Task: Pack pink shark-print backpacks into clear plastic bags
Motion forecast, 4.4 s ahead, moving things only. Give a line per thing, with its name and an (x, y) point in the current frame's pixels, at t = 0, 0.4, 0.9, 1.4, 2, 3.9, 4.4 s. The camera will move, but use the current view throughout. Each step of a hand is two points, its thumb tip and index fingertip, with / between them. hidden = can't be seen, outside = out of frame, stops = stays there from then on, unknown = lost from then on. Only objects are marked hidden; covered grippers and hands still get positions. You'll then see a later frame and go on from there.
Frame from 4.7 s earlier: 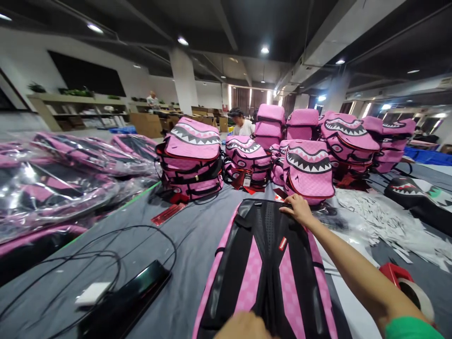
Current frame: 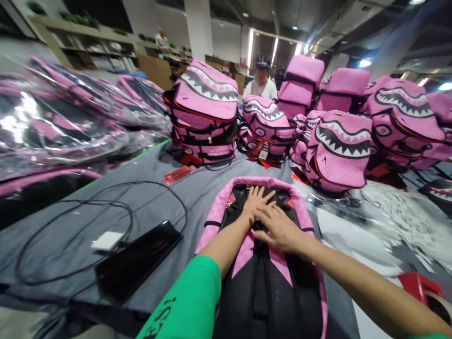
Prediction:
pink shark-print backpack: (263, 245) (258, 247) (259, 252) (257, 269) (261, 259) (259, 249) (265, 296)
clear plastic bag: hidden hidden hidden hidden hidden (352, 189) (303, 233)
left hand: (273, 202)/(273, 192) (281, 292)/(271, 290) (266, 257)/(267, 245) (263, 275)/(267, 244) (267, 236)/(268, 215) (267, 236)/(268, 216) (276, 263)/(280, 263)
right hand: (251, 232)/(248, 211) (260, 239)/(255, 228) outside/(251, 328) (250, 300)/(251, 291) (296, 200)/(295, 198) (398, 137)/(395, 143) (284, 269)/(284, 281)

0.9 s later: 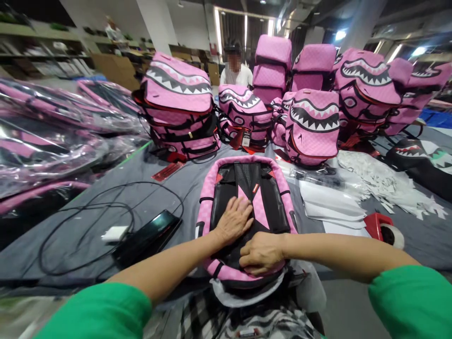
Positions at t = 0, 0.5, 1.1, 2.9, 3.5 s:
pink shark-print backpack: (247, 217) (247, 230) (251, 225) (249, 217) (245, 233)
clear plastic bag: hidden hidden hidden (320, 157) (278, 194)
left hand: (254, 220)/(255, 213) (254, 236)/(255, 212) (255, 207)/(255, 191) (255, 206)/(254, 191) (252, 212)/(260, 216)
right hand: (245, 275)/(246, 268) (244, 252)/(245, 246) (278, 175)/(277, 173) (346, 104)/(346, 110) (257, 213)/(261, 224)

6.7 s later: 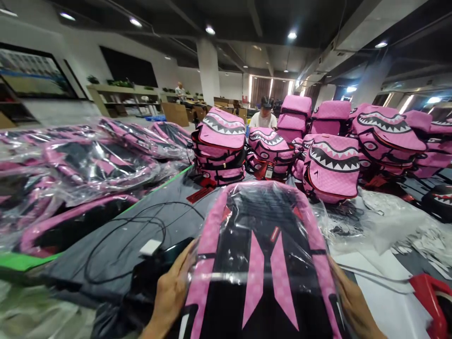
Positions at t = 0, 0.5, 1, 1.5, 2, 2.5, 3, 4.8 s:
pink shark-print backpack: (265, 268) (270, 276) (267, 246) (263, 223) (263, 223) (263, 223) (263, 223) (266, 254)
clear plastic bag: (265, 262) (270, 278) (268, 259) (258, 254) (275, 256) (275, 256) (275, 256) (264, 285)
left hand: (191, 267)/(194, 251) (209, 309)/(207, 295) unknown

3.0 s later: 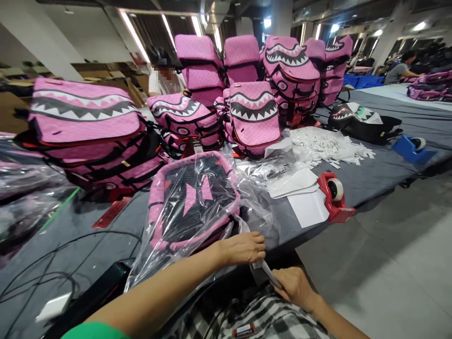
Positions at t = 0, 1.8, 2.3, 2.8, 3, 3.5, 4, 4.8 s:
pink shark-print backpack: (196, 200) (201, 226) (215, 188) (214, 193) (215, 196) (209, 201) stops
clear plastic bag: (196, 218) (199, 251) (219, 213) (219, 216) (219, 221) (212, 223) (223, 229) (209, 227)
left hand: (262, 256)/(257, 257) (216, 292)/(220, 275) (243, 261)/(251, 252) (152, 300)/(156, 291) (149, 316)/(148, 309) (145, 322)/outside (110, 331)/(138, 306) (145, 293)/(152, 295)
right hand: (275, 281)/(274, 284) (286, 254)/(284, 250) (297, 226)/(301, 222) (300, 234)/(307, 236) (305, 241)/(311, 243) (307, 250)/(316, 247) (285, 234)/(293, 239) (286, 228)/(294, 234)

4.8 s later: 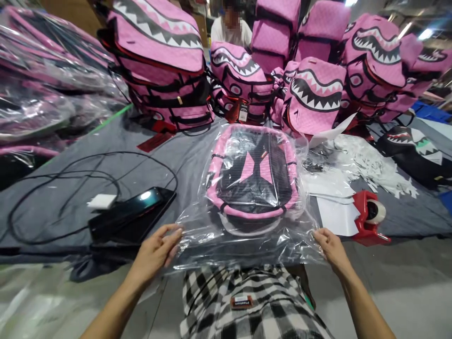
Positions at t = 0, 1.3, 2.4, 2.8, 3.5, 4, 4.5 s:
clear plastic bag: (252, 195) (255, 184) (258, 187) (259, 184) (253, 180) (252, 184) (260, 182)
left hand: (183, 226)/(181, 229) (233, 219)/(228, 203) (240, 226)/(234, 229) (247, 210)/(234, 215) (247, 210)/(231, 215) (244, 211)/(230, 215) (248, 208)/(236, 213)
right hand: (315, 227)/(316, 236) (329, 223)/(322, 222) (332, 225)/(323, 225) (329, 218)/(320, 219) (388, 224)/(379, 231) (383, 233)/(382, 238) (345, 224)/(340, 233)

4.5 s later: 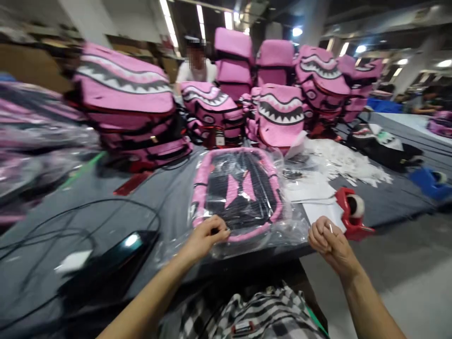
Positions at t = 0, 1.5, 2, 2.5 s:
left hand: (230, 232)/(219, 241) (206, 233)/(206, 238) stops

